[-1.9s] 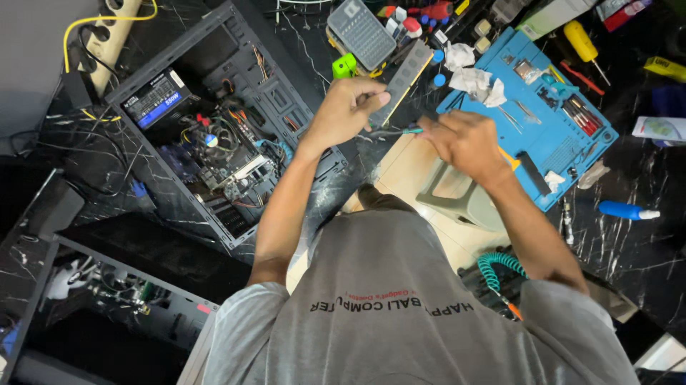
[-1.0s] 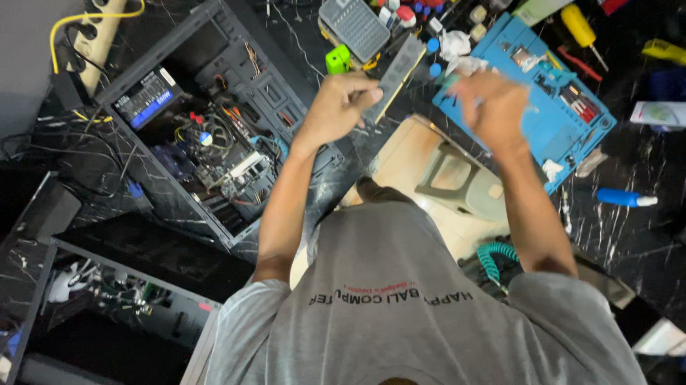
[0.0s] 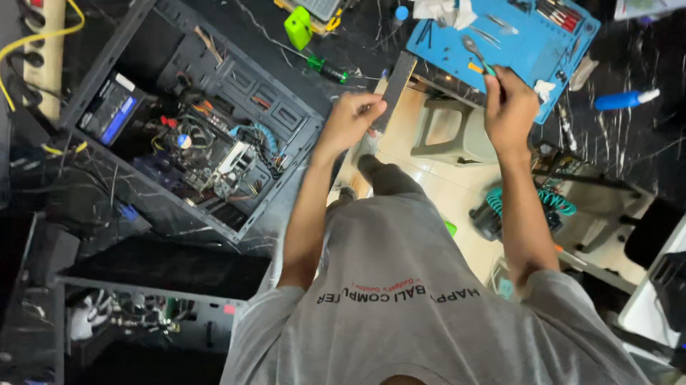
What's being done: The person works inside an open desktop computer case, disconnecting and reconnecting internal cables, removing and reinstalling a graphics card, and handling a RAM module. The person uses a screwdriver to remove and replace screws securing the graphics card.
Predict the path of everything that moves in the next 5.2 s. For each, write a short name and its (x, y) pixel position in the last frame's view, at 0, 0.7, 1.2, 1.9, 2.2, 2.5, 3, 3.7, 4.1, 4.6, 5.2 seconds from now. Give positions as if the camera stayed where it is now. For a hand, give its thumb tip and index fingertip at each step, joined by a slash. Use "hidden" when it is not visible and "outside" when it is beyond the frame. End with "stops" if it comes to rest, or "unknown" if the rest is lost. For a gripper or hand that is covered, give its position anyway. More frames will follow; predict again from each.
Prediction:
RAM module: (394, 90) (451, 94) (433, 62) (307, 131) (253, 149) (217, 129) (196, 127) (201, 126) (204, 128) (204, 127) (197, 128)
left hand: (389, 108)/(392, 106) (458, 101)/(456, 105) (444, 73)/(440, 72) (323, 142)/(317, 141) (272, 177)/(273, 172) (249, 157)/(225, 151) (232, 144)/(224, 144) (262, 161)/(231, 152) (267, 164)/(240, 155) (269, 161)/(239, 151) (228, 146)/(230, 150)
right hand: (490, 81)/(485, 78) (502, 63)/(505, 52) (448, 85)/(439, 83) (330, 134)/(327, 111) (265, 156)/(265, 148) (224, 129)/(225, 126) (198, 128)/(173, 108) (200, 129)/(181, 114) (201, 131)/(182, 117) (199, 132)/(183, 115) (188, 124)/(175, 107)

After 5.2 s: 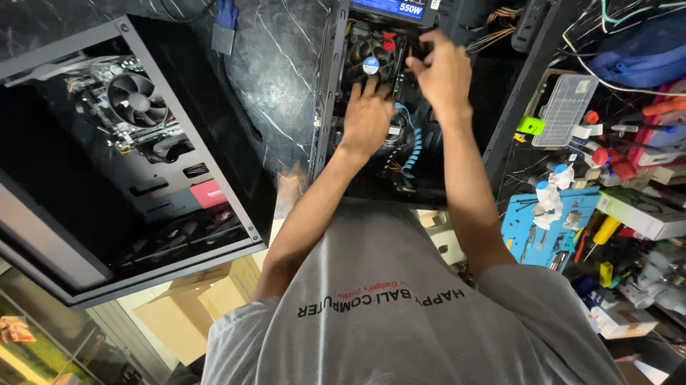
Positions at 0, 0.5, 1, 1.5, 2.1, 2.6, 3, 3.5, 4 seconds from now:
open black PC case with blue-labelled power supply: (434, 91) (434, 91) (434, 91) (434, 91) (434, 91) (434, 91) (434, 91) (422, 88) (417, 82)
left hand: (398, 116)/(390, 114) (404, 103)/(381, 92) (402, 105)/(378, 92) (409, 108)/(379, 92) (399, 105)/(383, 92) (402, 105)/(385, 90) (397, 105)/(391, 103) (301, 7)/outside outside
right hand: (406, 64)/(421, 42) (392, 49)/(404, 40) (396, 46)/(406, 37) (397, 44)/(404, 41) (393, 42)/(401, 35) (397, 46)/(401, 34) (416, 73)/(417, 58) outside outside

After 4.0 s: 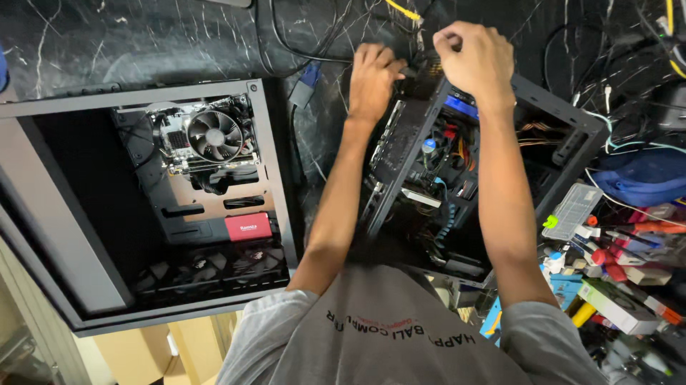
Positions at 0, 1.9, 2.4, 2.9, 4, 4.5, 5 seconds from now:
open black PC case with blue-labelled power supply: (472, 171) hidden (489, 212) (460, 189) (470, 176) stops
black HDMI-to-VGA adapter cable with blue plug: (301, 92) (301, 92) (301, 92) hidden hidden (298, 144) (341, 148)
black power cable: (338, 60) (378, 75) (416, 130) hidden hidden hidden hidden
left hand: (413, 76)/(414, 58) (447, 69)/(445, 64) (513, 230)/(514, 203) (549, 237)/(545, 211) (483, 251)/(472, 231) (316, 181)/(304, 164) (364, 175)/(356, 161)

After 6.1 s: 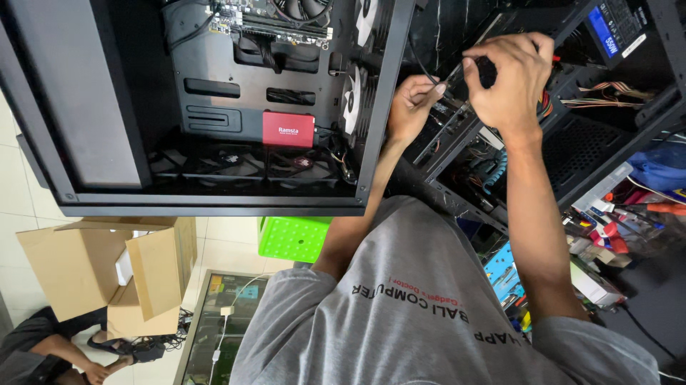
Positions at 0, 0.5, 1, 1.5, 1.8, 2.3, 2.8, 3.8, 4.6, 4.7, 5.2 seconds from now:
open black PC case with blue-labelled power supply: (547, 118) (542, 122) (542, 125) (543, 129) (543, 130) (546, 128) stops
black HDMI-to-VGA adapter cable with blue plug: (420, 62) (424, 7) (432, 14) (437, 27) (437, 25) (442, 20) (453, 22) (459, 28) (462, 23) (461, 23) (454, 16)
left hand: (450, 86)/(444, 79) (452, 89)/(444, 89) (456, 92)/(444, 93) (462, 92)/(446, 104) (464, 92)/(449, 99) (464, 92)/(452, 98) (465, 94)/(459, 105) (469, 94)/(461, 107) (469, 92)/(459, 116) (468, 92)/(459, 112) (462, 91)/(453, 101)
right hand: (468, 64)/(466, 63) (470, 66)/(468, 69) (469, 69)/(464, 70) (467, 71)/(469, 75) stops

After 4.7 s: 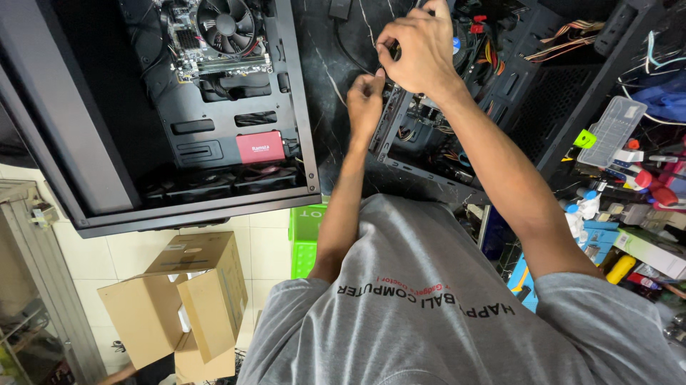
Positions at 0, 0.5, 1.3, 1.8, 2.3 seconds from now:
open black PC case with blue-labelled power supply: (504, 86) (504, 85) (504, 83) (518, 94) (517, 96)
left hand: (384, 67)/(384, 87) (383, 69)/(382, 81) (382, 70)/(382, 80) (407, 91)/(404, 85) (424, 101)/(404, 78)
right hand: (374, 48)/(378, 52) (376, 45)/(378, 50) (377, 44)/(377, 47) (379, 41)/(375, 40) (483, 105)/(477, 87)

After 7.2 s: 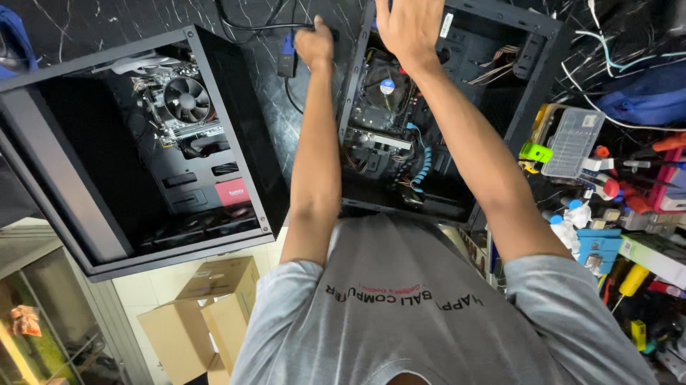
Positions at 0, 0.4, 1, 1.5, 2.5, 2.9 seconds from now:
left hand: (318, 4)/(313, 30) (390, 101)/(393, 98) (404, 115)/(413, 116) (406, 134)/(418, 112) (403, 141)/(421, 100) (405, 139)/(424, 87)

